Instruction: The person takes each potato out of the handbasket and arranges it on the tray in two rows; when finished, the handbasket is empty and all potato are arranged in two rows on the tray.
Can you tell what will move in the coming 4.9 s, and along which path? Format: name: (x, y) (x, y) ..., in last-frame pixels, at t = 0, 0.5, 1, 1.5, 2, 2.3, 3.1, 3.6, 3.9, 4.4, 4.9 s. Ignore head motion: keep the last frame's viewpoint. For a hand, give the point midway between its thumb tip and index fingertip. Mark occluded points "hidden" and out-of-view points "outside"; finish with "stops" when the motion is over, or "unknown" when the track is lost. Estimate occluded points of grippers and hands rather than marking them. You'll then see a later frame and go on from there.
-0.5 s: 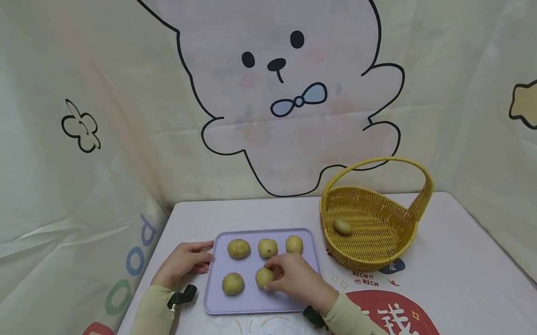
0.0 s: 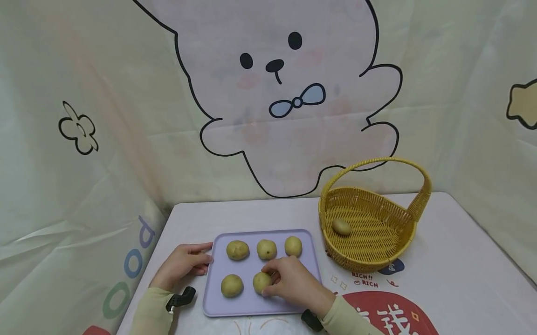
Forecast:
right hand: (265, 288) (265, 287) (266, 288) (268, 284) (303, 268) (333, 244) (346, 223) (346, 228) (345, 229) (347, 226) (347, 225)

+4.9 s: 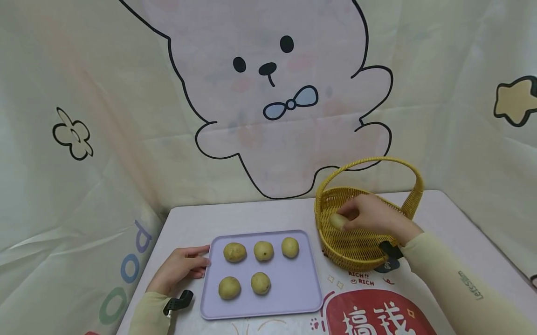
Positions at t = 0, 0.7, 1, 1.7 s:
small yellow potato: (340, 221) (309, 251) (297, 265) (288, 278)
right hand: (342, 224) (313, 255) (300, 267) (292, 282)

